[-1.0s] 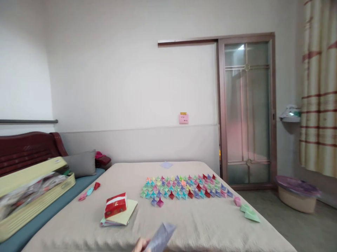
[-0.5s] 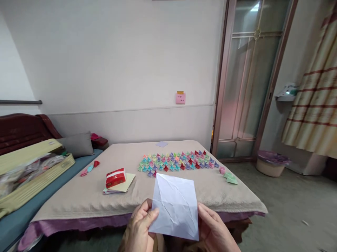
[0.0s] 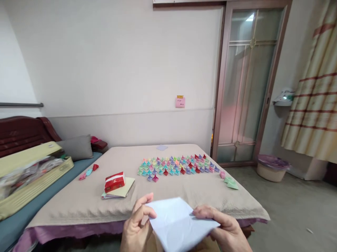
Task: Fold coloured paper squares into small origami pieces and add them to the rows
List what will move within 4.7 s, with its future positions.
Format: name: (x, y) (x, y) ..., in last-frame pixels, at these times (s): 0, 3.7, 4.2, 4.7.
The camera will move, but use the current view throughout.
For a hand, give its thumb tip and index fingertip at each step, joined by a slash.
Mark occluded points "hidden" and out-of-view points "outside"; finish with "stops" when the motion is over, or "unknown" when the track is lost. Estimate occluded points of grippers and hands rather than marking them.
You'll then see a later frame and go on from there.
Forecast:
lavender origami paper: (179, 223) outside outside (172, 190)
left hand: (156, 215)/(155, 220) outside (154, 249)/(147, 244) (167, 191)/(168, 193)

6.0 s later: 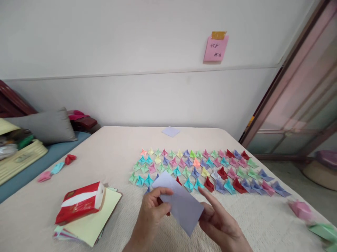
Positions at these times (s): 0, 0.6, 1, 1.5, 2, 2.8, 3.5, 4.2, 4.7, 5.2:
lavender origami paper: (178, 202) (178, 196) (182, 198) (190, 209) (189, 202) (188, 198) (188, 201) (190, 207) (193, 209) (193, 210)
left hand: (170, 205)/(173, 194) (178, 210)/(181, 201) (186, 214)/(187, 205) (188, 221)/(190, 207) (183, 204)/(185, 204) (186, 212)/(191, 212) (187, 208)/(182, 195) (187, 210)/(187, 203) (187, 210)/(189, 209) (186, 210)/(190, 208)
right hand: (199, 220)/(196, 190) (196, 208)/(197, 218) (200, 204)/(204, 216) (197, 210)/(199, 214) (195, 209)/(197, 217) (201, 215)/(198, 219) (198, 209)/(203, 206) (207, 214)/(203, 207) (206, 216)/(201, 214) (205, 218)/(199, 215)

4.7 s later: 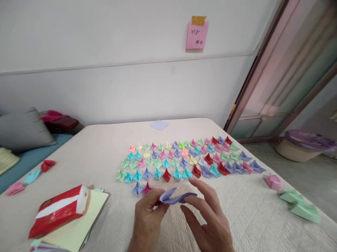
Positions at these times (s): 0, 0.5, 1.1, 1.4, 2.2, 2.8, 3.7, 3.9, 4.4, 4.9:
lavender origami paper: (177, 197) (177, 199) (174, 198) (175, 198) (180, 199) (177, 217) (177, 206) (177, 205) (176, 200) (175, 203)
left hand: (172, 199)/(174, 198) (171, 199)/(174, 197) (171, 201)/(173, 203) (173, 200)/(175, 204) (172, 208)/(176, 194) (162, 215)/(177, 212) (171, 207)/(162, 210) (173, 210)/(163, 209) (175, 207)/(170, 201) (176, 206)/(174, 202)
right hand: (190, 203)/(184, 202) (189, 204)/(182, 203) (186, 203)/(181, 206) (182, 202)/(174, 204) (186, 204)/(174, 207) (181, 212)/(177, 230) (183, 204)/(195, 211) (184, 204)/(194, 207) (183, 199)/(188, 194) (180, 200)/(183, 198)

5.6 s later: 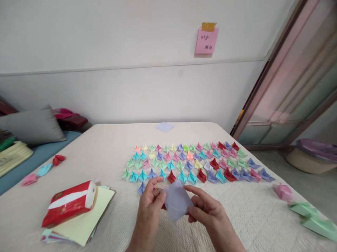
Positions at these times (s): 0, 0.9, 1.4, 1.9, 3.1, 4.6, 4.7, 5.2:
lavender origami paper: (177, 200) (181, 198) (181, 200) (179, 201) (183, 205) (184, 203) (186, 205) (187, 208)
left hand: (167, 188)/(164, 181) (174, 207)/(171, 190) (172, 206)/(177, 210) (174, 206)/(173, 210) (172, 206)/(179, 208) (178, 214)/(173, 214) (179, 217)/(175, 217) (179, 219)/(177, 214)
right hand: (187, 205)/(182, 188) (192, 204)/(189, 183) (195, 205)/(191, 184) (192, 207)/(183, 203) (191, 208)/(189, 209) (188, 202)/(187, 206) (186, 205)/(186, 212) (184, 205)/(187, 212)

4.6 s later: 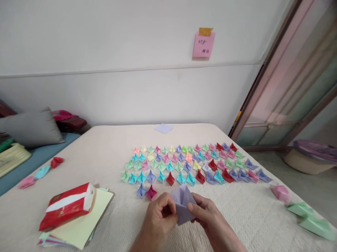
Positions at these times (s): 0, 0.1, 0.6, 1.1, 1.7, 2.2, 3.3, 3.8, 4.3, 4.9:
lavender origami paper: (182, 204) (184, 206) (186, 209) (181, 208) (182, 208) (180, 196) (175, 226) (180, 202) (180, 210) (180, 213)
left hand: (176, 216)/(172, 216) (177, 218)/(174, 218) (178, 221)/(175, 215) (181, 205)/(176, 209) (172, 193)/(170, 209) (174, 198)/(174, 205) (175, 208)/(173, 206) (184, 215)/(184, 198) (178, 205)/(179, 212) (172, 212)/(185, 217)
right hand: (186, 203)/(185, 208) (184, 206)/(184, 213) (183, 207)/(185, 213) (180, 207)/(182, 212) (180, 205)/(179, 208) (181, 200)/(185, 203) (189, 223)/(180, 215) (187, 198)/(190, 209) (184, 206)/(186, 213) (192, 212)/(188, 218)

